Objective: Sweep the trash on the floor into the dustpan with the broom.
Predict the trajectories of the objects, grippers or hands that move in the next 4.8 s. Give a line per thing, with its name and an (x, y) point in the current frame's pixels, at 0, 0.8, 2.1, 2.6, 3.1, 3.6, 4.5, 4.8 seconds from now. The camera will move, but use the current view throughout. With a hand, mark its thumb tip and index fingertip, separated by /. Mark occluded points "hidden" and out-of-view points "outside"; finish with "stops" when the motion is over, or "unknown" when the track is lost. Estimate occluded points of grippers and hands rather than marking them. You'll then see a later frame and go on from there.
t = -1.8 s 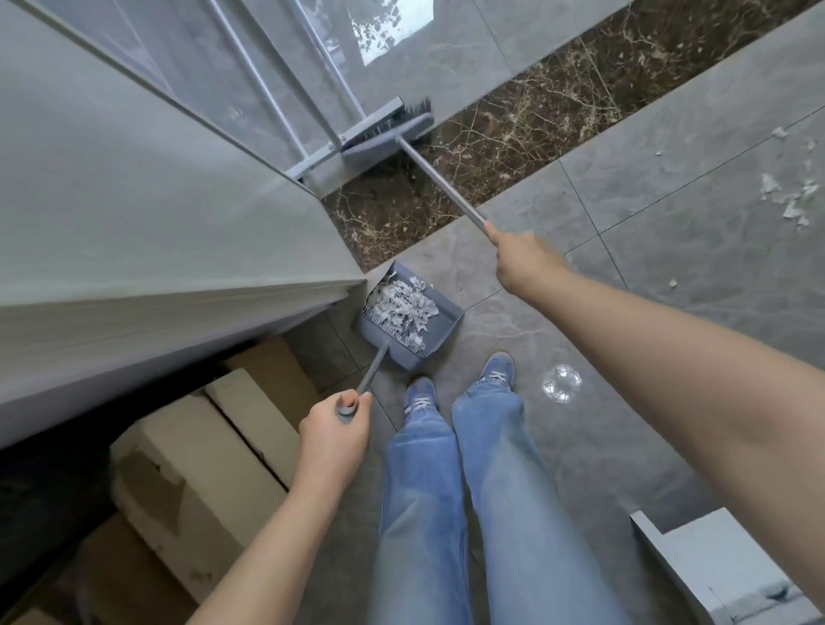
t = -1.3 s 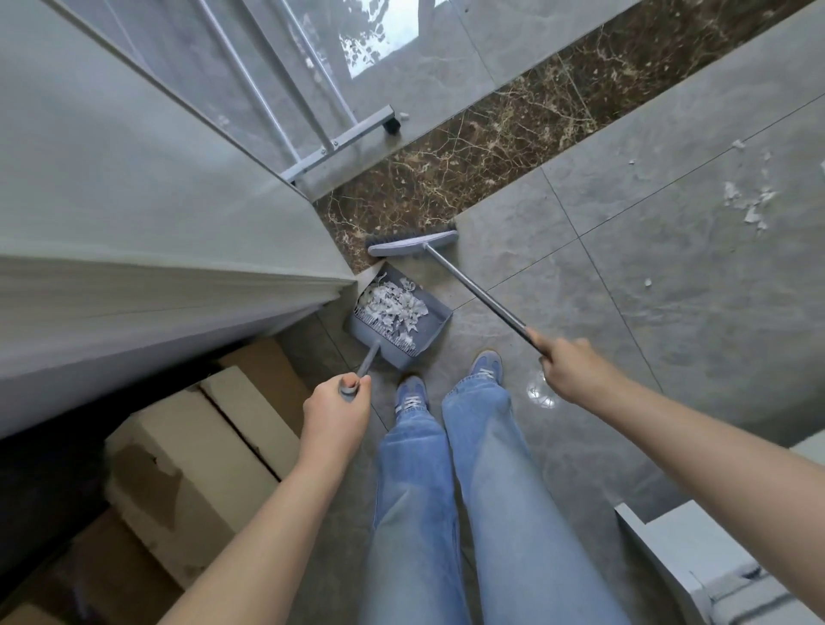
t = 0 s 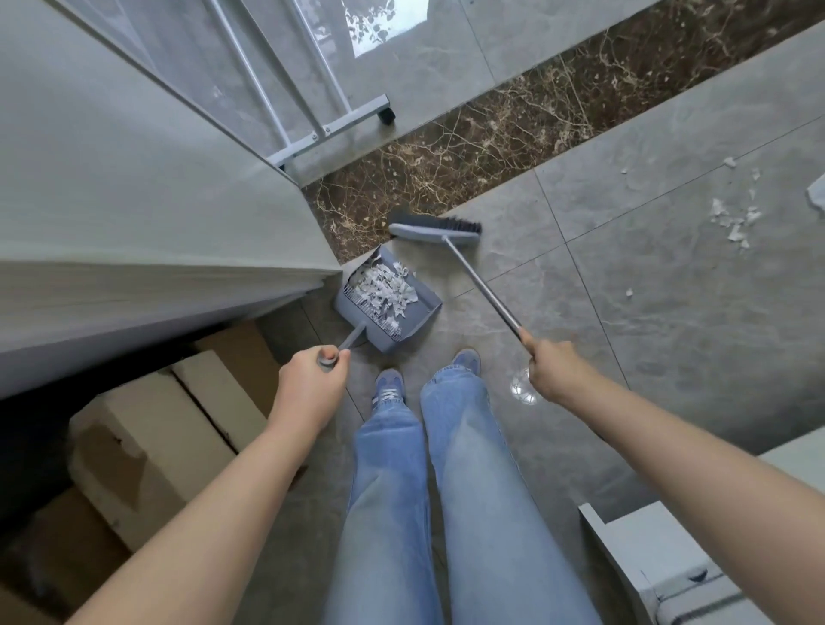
gray long-handled broom: (450, 245) (439, 315) (420, 269) (434, 274) (501, 332) (525, 334) (657, 479) (672, 459)
gray long-handled dustpan: (387, 300) (384, 341) (401, 386) (372, 381) (406, 347) (443, 337) (611, 406) (678, 439)
left hand: (342, 347)/(333, 378) (342, 356)/(333, 381) (338, 412)/(326, 441) (319, 419)/(310, 448) (366, 363)/(355, 379) (396, 327)/(377, 351) (597, 382)/(558, 377) (670, 425)/(628, 412)
right hand: (540, 357)/(522, 324) (483, 460)/(469, 423) (511, 408)/(488, 362) (554, 346)/(540, 332) (529, 466)/(510, 442) (529, 491)/(521, 450) (585, 521)/(583, 496) (582, 546)/(581, 549)

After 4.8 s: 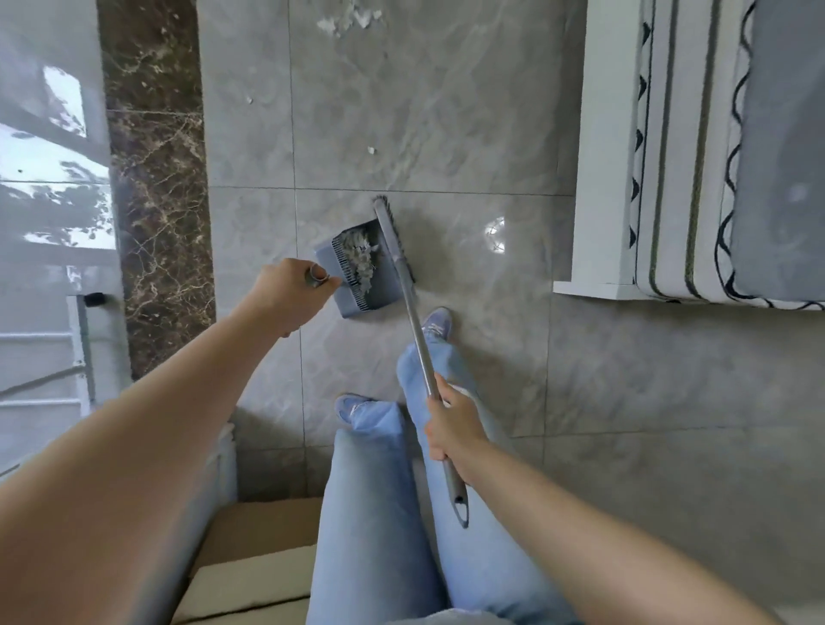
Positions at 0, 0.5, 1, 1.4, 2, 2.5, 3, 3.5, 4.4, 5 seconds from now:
gray long-handled broom: (402, 268) (557, 235) (546, 229) (466, 250) (362, 243) (338, 193) (227, 195) (116, 97) (48, 173) (108, 49)
gray long-handled dustpan: (361, 268) (439, 219) (446, 212) (418, 210) (261, 208) (195, 191) (140, 188) (4, 193) outside (0, 100)
left hand: (334, 275)/(311, 303) (401, 227)/(379, 248) (403, 226)/(389, 249) (390, 223)/(374, 243) (220, 213)/(195, 233) (143, 210)/(132, 227) (82, 213)/(75, 231) outside outside outside
right hand: (433, 392)/(425, 399) (535, 323)/(535, 304) (523, 337)/(518, 329) (454, 346)/(453, 346) (318, 319)/(306, 322) (313, 315)/(308, 299) (215, 316)/(222, 307) (173, 207)/(188, 187) (136, 256)/(131, 247) (173, 140)/(183, 137)

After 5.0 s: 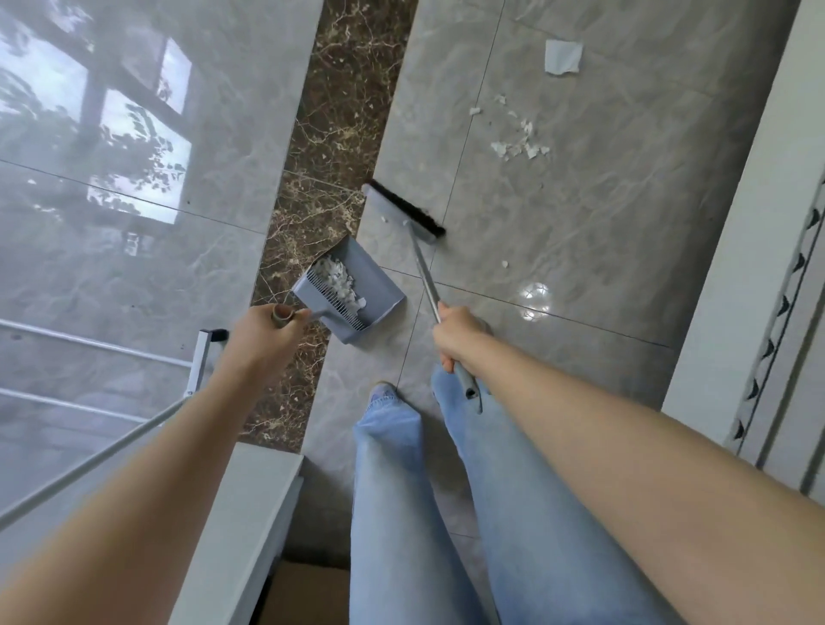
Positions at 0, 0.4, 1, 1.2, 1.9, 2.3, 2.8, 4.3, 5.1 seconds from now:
gray long-handled broom: (411, 232) (487, 231) (649, 266) (624, 241) (636, 248) (678, 224) (632, 208) (645, 225) (603, 94)
gray long-handled dustpan: (348, 290) (401, 245) (537, 210) (571, 212) (634, 211) (619, 198) (624, 176) (615, 189) (492, 65)
left hand: (310, 309)/(304, 338) (333, 263)/(327, 287) (488, 200)/(467, 216) (529, 202)/(501, 219) (596, 194)/(586, 205) (597, 192)/(564, 205) (599, 187)/(590, 195) (592, 187)/(566, 201) (448, 56)/(431, 74)
right hand: (450, 329)/(439, 308) (523, 373)/(509, 352) (604, 316)/(598, 311) (584, 327)/(585, 327) (599, 324)/(596, 309) (658, 308)/(653, 299) (614, 309)/(604, 291) (615, 319)/(616, 320) (587, 188)/(579, 181)

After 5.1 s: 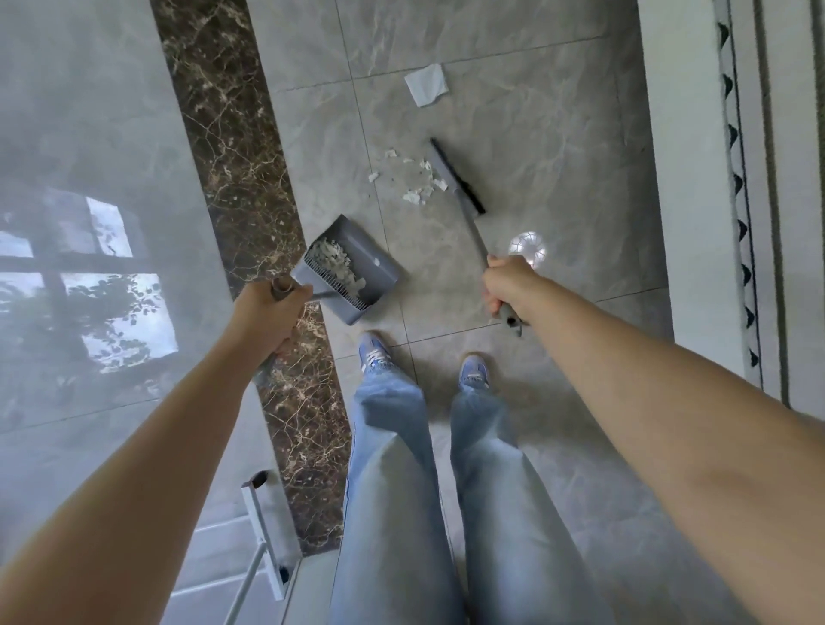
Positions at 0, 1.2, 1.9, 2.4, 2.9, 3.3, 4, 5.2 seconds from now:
gray long-handled broom: (462, 198) (330, 165) (283, 199) (295, 222) (294, 263) (279, 247) (268, 264) (277, 286)
gray long-handled dustpan: (346, 269) (218, 270) (205, 262) (200, 287) (223, 292) (204, 315) (203, 328) (222, 327)
cluster of small white paper scraps: (421, 183) (214, 251) (199, 245) (209, 267) (229, 276) (205, 299) (201, 310) (221, 310)
left hand: (305, 286)/(298, 314) (146, 286)/(142, 318) (159, 278)/(158, 303) (157, 311)/(140, 339) (179, 317)/(169, 346) (175, 346)/(173, 370) (180, 352)/(177, 378) (188, 350)/(187, 372)
right hand: (487, 291)/(482, 273) (377, 282)/(383, 247) (356, 322)/(354, 294) (348, 344)/(352, 318) (305, 370)/(311, 343) (328, 350)/(334, 318) (326, 340)/(326, 309) (346, 357)/(350, 339)

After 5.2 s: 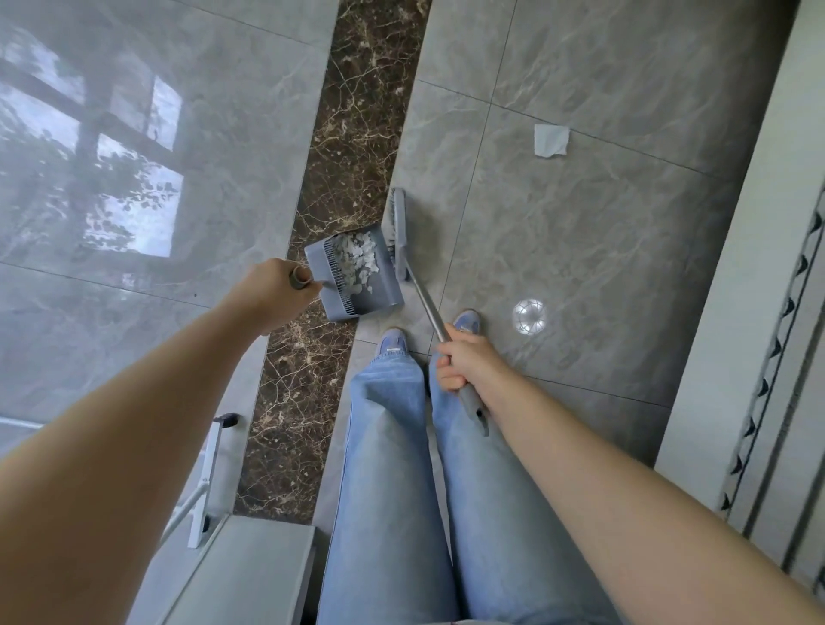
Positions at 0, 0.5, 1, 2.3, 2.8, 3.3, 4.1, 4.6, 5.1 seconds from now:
gray long-handled broom: (405, 258) (448, 248) (446, 155) (652, 287) (822, 325) (740, 309) (780, 300) (754, 301) (765, 277)
gray long-handled dustpan: (353, 273) (358, 271) (358, 266) (651, 269) (765, 286) (788, 293) (775, 270) (764, 251) (758, 246)
cluster of small white paper scraps: (361, 258) (365, 257) (365, 253) (661, 263) (773, 280) (795, 290) (780, 266) (769, 246) (761, 242)
left hand: (317, 279)/(303, 298) (315, 277)/(298, 300) (316, 277)/(299, 297) (639, 274)/(596, 283) (763, 291)/(733, 297) (760, 287)/(754, 300) (747, 287)/(742, 299) (745, 290)/(742, 299) (743, 258)/(720, 271)
right hand: (441, 350)/(441, 334) (447, 332)/(439, 303) (462, 260)/(462, 224) (627, 369)/(614, 357) (775, 386)/(765, 379) (712, 411)/(705, 387) (731, 366)/(723, 366) (711, 379)/(701, 363) (720, 381)/(702, 380)

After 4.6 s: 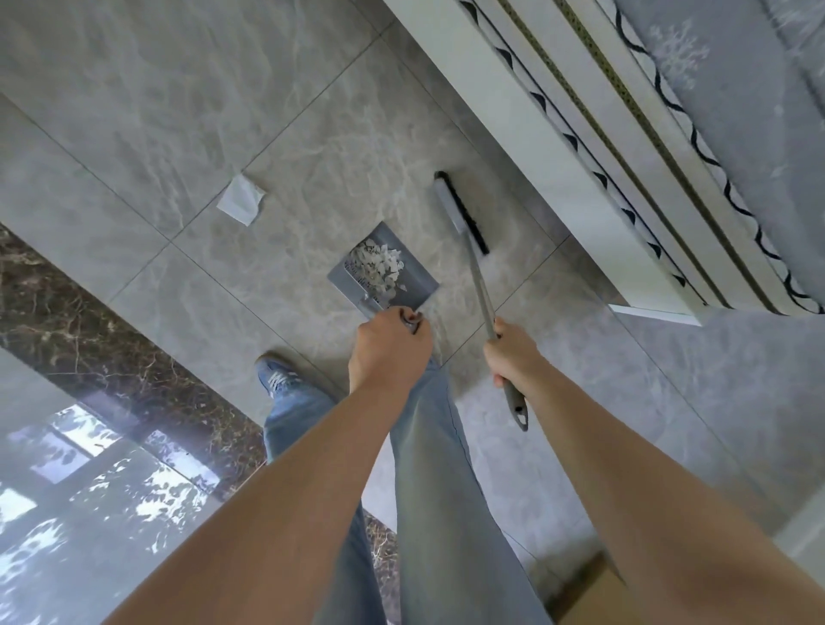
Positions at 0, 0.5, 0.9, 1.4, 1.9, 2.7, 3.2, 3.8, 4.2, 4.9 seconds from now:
gray long-handled broom: (465, 235) (428, 253) (279, 221) (115, 176) outside (34, 324) (111, 278) (188, 166) (352, 94) (338, 59)
gray long-handled dustpan: (383, 273) (369, 287) (202, 314) outside outside outside outside outside (111, 171) (240, 73)
white square piece of tissue: (241, 198) (241, 198) (241, 198) (241, 198) outside outside outside outside (117, 182) (247, 83)
cluster of small white paper scraps: (382, 264) (367, 281) (198, 299) outside outside outside outside outside (97, 144) (225, 47)
left hand: (412, 317)/(414, 341) (367, 323)/(374, 338) (91, 388)/(87, 431) outside outside outside outside outside (79, 173)/(71, 218) (220, 94)/(217, 125)
right hand: (501, 354)/(492, 327) (487, 397)/(481, 398) (364, 331)/(362, 289) (215, 292)/(215, 249) (111, 424)/(89, 431) (74, 472)/(73, 452) (136, 390)/(136, 372) (256, 323)/(259, 299) (381, 183)/(385, 193) (396, 215)/(382, 188)

